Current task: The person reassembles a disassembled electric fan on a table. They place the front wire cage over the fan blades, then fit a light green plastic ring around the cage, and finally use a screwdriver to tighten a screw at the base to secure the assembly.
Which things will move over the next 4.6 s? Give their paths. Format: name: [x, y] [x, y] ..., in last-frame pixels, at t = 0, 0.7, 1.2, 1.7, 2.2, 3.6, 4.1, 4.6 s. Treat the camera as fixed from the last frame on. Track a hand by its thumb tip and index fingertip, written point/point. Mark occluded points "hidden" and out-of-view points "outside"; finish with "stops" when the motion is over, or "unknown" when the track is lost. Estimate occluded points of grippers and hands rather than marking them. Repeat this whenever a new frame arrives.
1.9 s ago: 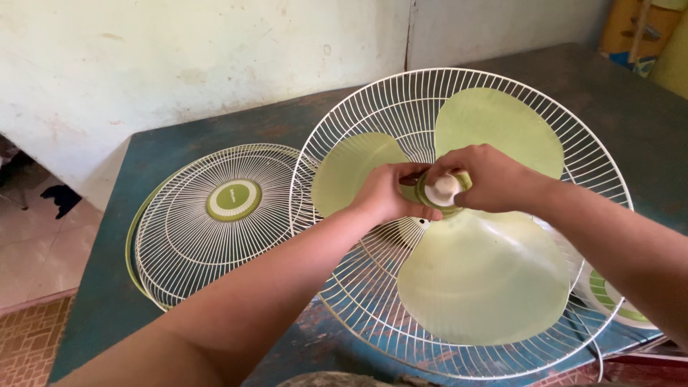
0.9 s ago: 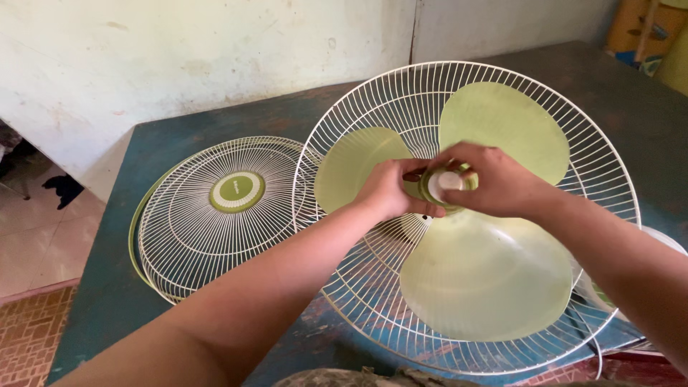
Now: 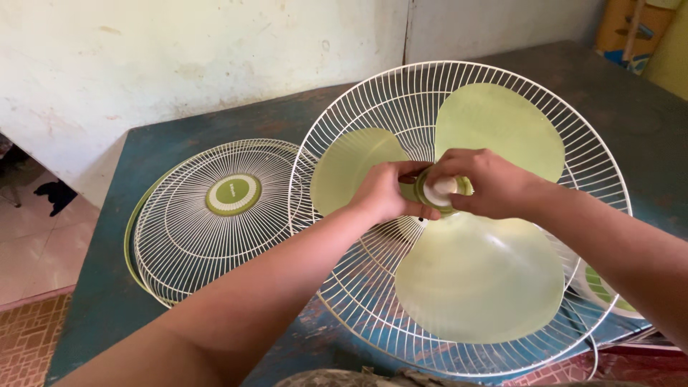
fan body with green blades and rear cage: [451, 211] [451, 213] [450, 210] [451, 213] [449, 209] [454, 189] [459, 199] [459, 199]
white blade cap nut: [442, 187] [440, 187] [439, 185] [441, 186] [439, 183] [444, 159] [446, 175] [446, 175]
left hand: [437, 220]/[432, 167] [436, 223]/[430, 170] [436, 218]/[428, 167] [436, 219]/[428, 168] [436, 214]/[429, 165] [429, 176]/[409, 139] [374, 185]/[357, 153] [304, 205]/[290, 158]
right hand: [448, 206]/[430, 183] [436, 198]/[452, 175] [434, 193]/[450, 169] [440, 201]/[432, 174] [440, 197]/[433, 178] [443, 164]/[439, 137] [427, 161]/[428, 135] [369, 187]/[378, 140]

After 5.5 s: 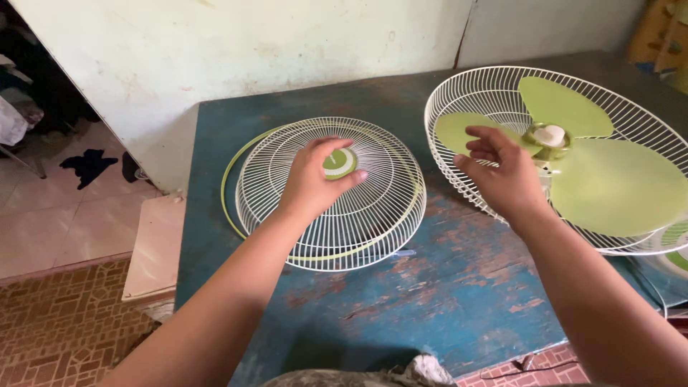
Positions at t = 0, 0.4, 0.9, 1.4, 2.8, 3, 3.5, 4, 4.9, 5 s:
white wire front cage with green badge: [332, 186] [332, 186] [332, 186] [335, 183] [338, 188] [335, 188] [333, 190] [334, 192] [308, 183] [315, 179]
left hand: [367, 177]/[352, 144] [320, 183]/[308, 160] [313, 189]/[303, 169] [300, 175]/[279, 154] [280, 180]/[253, 167] [277, 182]/[252, 169] [275, 191]/[253, 175] [259, 188]/[236, 175] [216, 149]/[199, 142] [209, 146]/[198, 138]
right hand: [458, 161]/[470, 132] [400, 186]/[415, 164] [398, 209]/[422, 192] [399, 205]/[442, 195] [441, 223]/[427, 218] [439, 223]/[430, 217] [436, 220]/[431, 216] [448, 219]/[444, 215] [446, 160]/[441, 159] [455, 149]/[447, 146]

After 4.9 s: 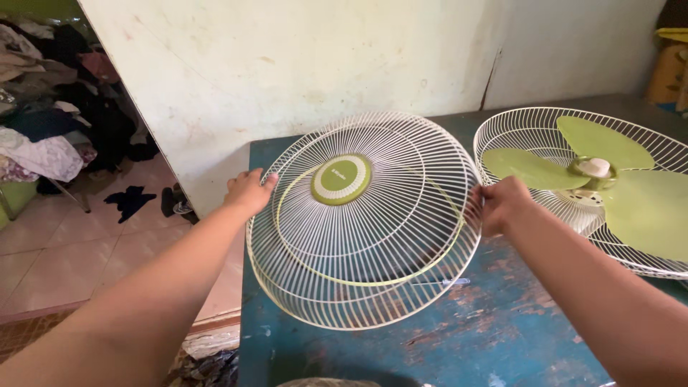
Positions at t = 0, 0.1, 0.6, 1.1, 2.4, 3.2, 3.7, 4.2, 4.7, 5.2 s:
white wire front cage with green badge: [355, 207] [361, 204] [408, 170] [436, 187] [580, 139] [624, 144] [614, 151] [630, 142] [621, 153] [621, 162]
left hand: [275, 175]/[258, 170] [269, 173]/[258, 166] [285, 133]/[285, 142] [310, 137]/[305, 155] [417, 138]/[428, 146] [485, 135]/[479, 153] [497, 151]/[469, 162] [502, 154]/[473, 155] [503, 158]/[473, 164] [500, 166]/[472, 183]
right hand: [482, 188]/[478, 186] [490, 178]/[483, 175] [571, 133]/[561, 130] [604, 136]/[582, 134] outside outside outside outside outside outside

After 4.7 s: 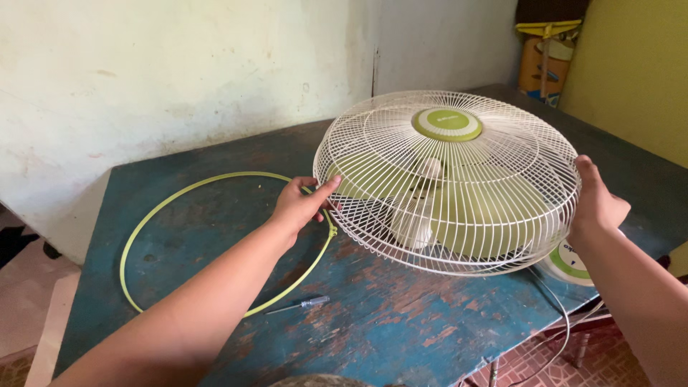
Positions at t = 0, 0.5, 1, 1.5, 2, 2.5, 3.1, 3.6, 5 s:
white wire front cage with green badge: [447, 161] [447, 171] [452, 180] [451, 178] [447, 176] [448, 171] [444, 157] stops
left hand: [336, 179]/[320, 184] [334, 188]/[319, 205] [335, 199]/[332, 232] [334, 203]/[337, 224] [332, 196]/[331, 224] [345, 177]/[322, 204] [345, 167]/[331, 189] [340, 166]/[327, 185] [342, 171]/[325, 202]
right hand: [584, 160]/[583, 190] [590, 174]/[578, 200] [617, 187]/[558, 206] [597, 186]/[562, 192] [591, 184]/[576, 198] [590, 181]/[581, 204] [555, 165]/[555, 180] [553, 165]/[582, 174] [554, 171]/[600, 181]

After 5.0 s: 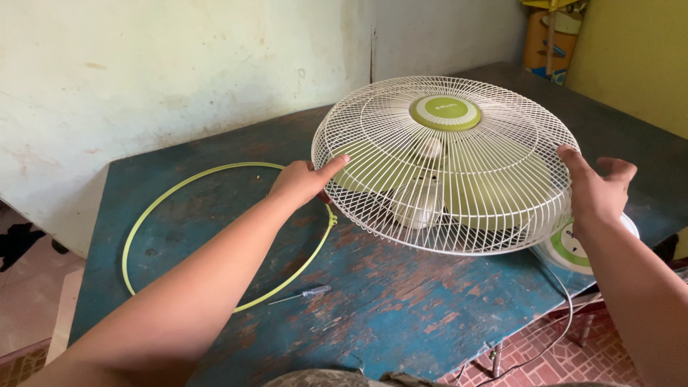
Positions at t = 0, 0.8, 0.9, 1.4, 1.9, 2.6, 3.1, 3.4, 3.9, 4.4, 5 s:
left hand: [345, 160]/[328, 191] [344, 166]/[324, 180] [347, 161]/[318, 174] [344, 139]/[319, 157] [339, 139]/[320, 156] [342, 141]/[330, 157] [342, 131]/[333, 137] [340, 132]/[330, 132] stops
right hand: [563, 154]/[609, 164] [562, 156]/[602, 161] [560, 154]/[601, 158] [560, 148]/[589, 163] [562, 142]/[564, 163] [569, 145]/[568, 158] [562, 146]/[560, 168] [561, 149]/[561, 161] [560, 143]/[557, 155] [555, 138]/[556, 137] [560, 138]/[568, 140]

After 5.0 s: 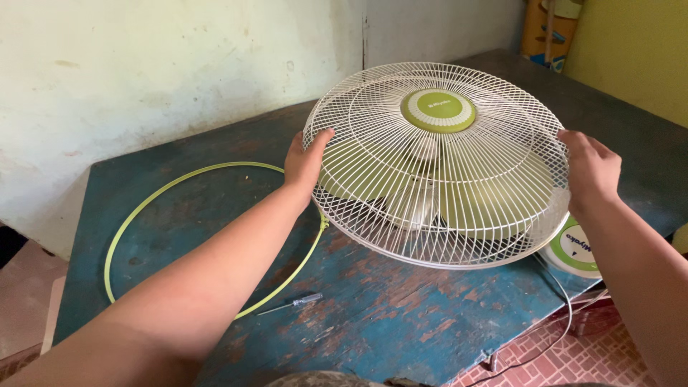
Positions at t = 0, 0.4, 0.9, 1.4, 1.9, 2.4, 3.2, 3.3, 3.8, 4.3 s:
white wire front cage with green badge: [437, 146] [434, 148] [440, 146] [442, 144] [439, 142] [433, 142] [434, 151] [431, 152] [415, 143] [411, 153]
fan body with green blades and rear cage: [432, 177] [431, 178] [437, 178] [440, 177] [438, 174] [443, 178] [435, 186] [432, 187] [424, 164] [421, 161]
left hand: [326, 132]/[320, 130] [332, 135]/[322, 152] [332, 140]/[312, 152] [323, 148]/[312, 162] [355, 158]/[304, 155] [348, 166]/[286, 154] [339, 189]/[297, 161] [336, 194]/[297, 165] [333, 207]/[296, 179] [325, 192]/[280, 181]
right hand: [563, 136]/[570, 137] [541, 141]/[531, 157] [554, 141]/[597, 146] [546, 130]/[588, 116] [544, 139]/[545, 154] [537, 173]/[551, 171] [552, 195]/[573, 186] [549, 201]/[566, 189] [515, 186]/[541, 175] [509, 192]/[545, 182]

